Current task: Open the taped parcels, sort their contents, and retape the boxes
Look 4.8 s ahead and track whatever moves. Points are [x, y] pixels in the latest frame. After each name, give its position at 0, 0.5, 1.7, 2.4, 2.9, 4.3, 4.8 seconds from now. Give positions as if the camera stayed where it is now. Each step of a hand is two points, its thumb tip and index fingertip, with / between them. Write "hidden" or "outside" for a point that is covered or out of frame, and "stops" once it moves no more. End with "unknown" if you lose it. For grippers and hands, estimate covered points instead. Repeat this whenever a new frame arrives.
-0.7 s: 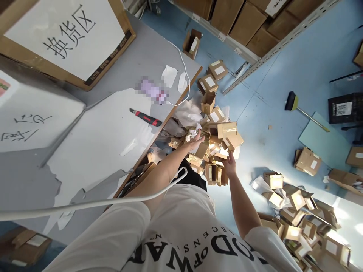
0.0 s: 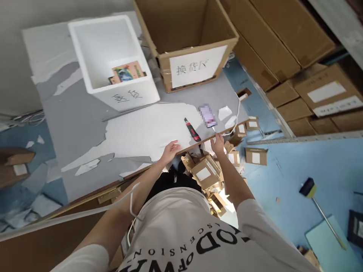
taped cardboard parcel with white labels: hidden hidden [155, 207] [155, 207] [155, 207] [145, 220] [107, 265]
left hand: [180, 147]/[179, 142] [138, 170]/[137, 169] outside outside outside [138, 246]/[144, 234] outside
right hand: [212, 140]/[214, 133] [201, 123]/[206, 117] [51, 236]/[44, 225] [69, 267]/[61, 255] [103, 247]/[96, 241] [135, 217]/[137, 211] unknown

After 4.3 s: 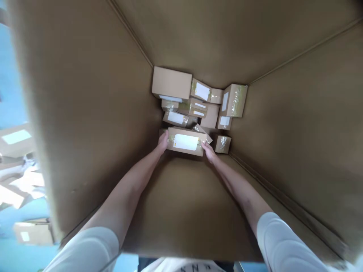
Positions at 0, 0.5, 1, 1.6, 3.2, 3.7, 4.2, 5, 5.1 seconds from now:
taped cardboard parcel with white labels: [186, 142] [203, 148] hidden hidden outside outside outside outside outside
left hand: [166, 130]/[170, 133] [144, 140]/[162, 133] unknown

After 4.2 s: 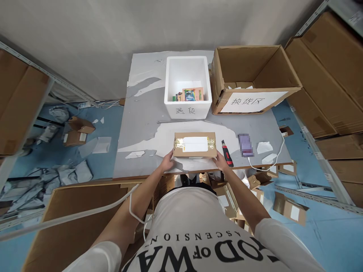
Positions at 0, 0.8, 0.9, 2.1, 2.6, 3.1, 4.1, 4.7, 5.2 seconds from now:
taped cardboard parcel with white labels: [195, 144] [190, 144] [190, 144] [188, 144] [188, 146] [188, 144] [187, 147] [188, 147] [188, 143]
left hand: [178, 157]/[177, 150] [172, 144]/[173, 151] [172, 144]/[173, 150] [173, 159]/[174, 158] [171, 144]/[168, 153] [167, 142]/[169, 150] [171, 147]/[169, 157] [174, 162]/[174, 154] [168, 150]/[167, 156]

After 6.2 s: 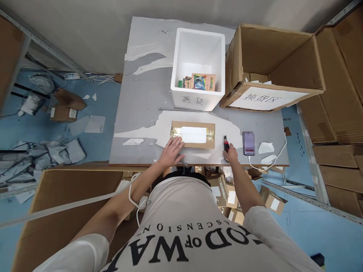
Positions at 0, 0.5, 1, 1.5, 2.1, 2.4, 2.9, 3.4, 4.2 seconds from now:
red and black utility knife: [226, 145] [178, 137] [191, 137] [227, 139] [226, 139] [223, 139] [219, 142] [221, 155] [221, 143]
left hand: [183, 155]/[183, 142] [186, 153]/[189, 143] [185, 152]/[189, 143] [183, 151]/[189, 143] [192, 150]/[188, 126] [193, 150]/[188, 127] [194, 149]/[188, 126] [193, 150]/[188, 126] [174, 133]/[176, 128]
right hand: [224, 150]/[230, 143] [192, 137]/[181, 132] [202, 136]/[191, 135] [237, 143]/[225, 136] [225, 147]/[223, 137] [224, 148]/[223, 137] [225, 152]/[222, 142] [228, 161]/[225, 150] [218, 144]/[219, 142]

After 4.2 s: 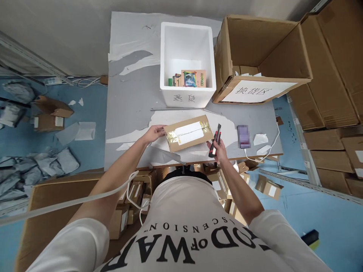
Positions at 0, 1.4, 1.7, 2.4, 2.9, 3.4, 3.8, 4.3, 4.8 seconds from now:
red and black utility knife: [216, 141] [206, 156] [214, 143] [214, 126] [208, 139] [204, 144] [220, 149] [215, 144] [213, 147]
left hand: [169, 133]/[170, 128] [178, 113]/[180, 117] [168, 121]/[170, 122] [167, 144]/[158, 136] [185, 151]/[178, 129] [186, 149]/[177, 128] [186, 149]/[178, 128] [185, 158]/[182, 143] [186, 161]/[182, 143]
right hand: [214, 140]/[215, 138] [205, 156]/[204, 152] [213, 141]/[211, 139] [212, 129]/[213, 123] [212, 146]/[212, 133] [213, 153]/[210, 139] [221, 155]/[222, 140] [217, 149]/[220, 142] [184, 135]/[178, 125]

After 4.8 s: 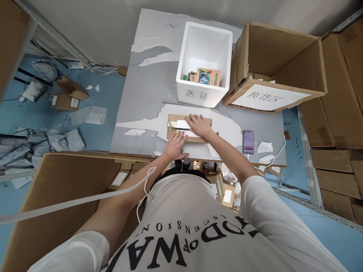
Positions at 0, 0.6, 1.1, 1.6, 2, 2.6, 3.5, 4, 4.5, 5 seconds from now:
left hand: [188, 154]/[187, 136] [186, 152]/[186, 135] [172, 143]/[173, 122] [172, 141]/[173, 122] [172, 140]/[173, 123] [185, 138]/[185, 138] [176, 145]/[172, 114] unknown
right hand: [190, 128]/[186, 118] [196, 107]/[196, 102] [190, 140]/[190, 132] [196, 143]/[194, 135] [208, 140]/[204, 139] [201, 138]/[199, 138] [190, 133]/[189, 123] [190, 139]/[187, 132] [182, 132]/[172, 130] unknown

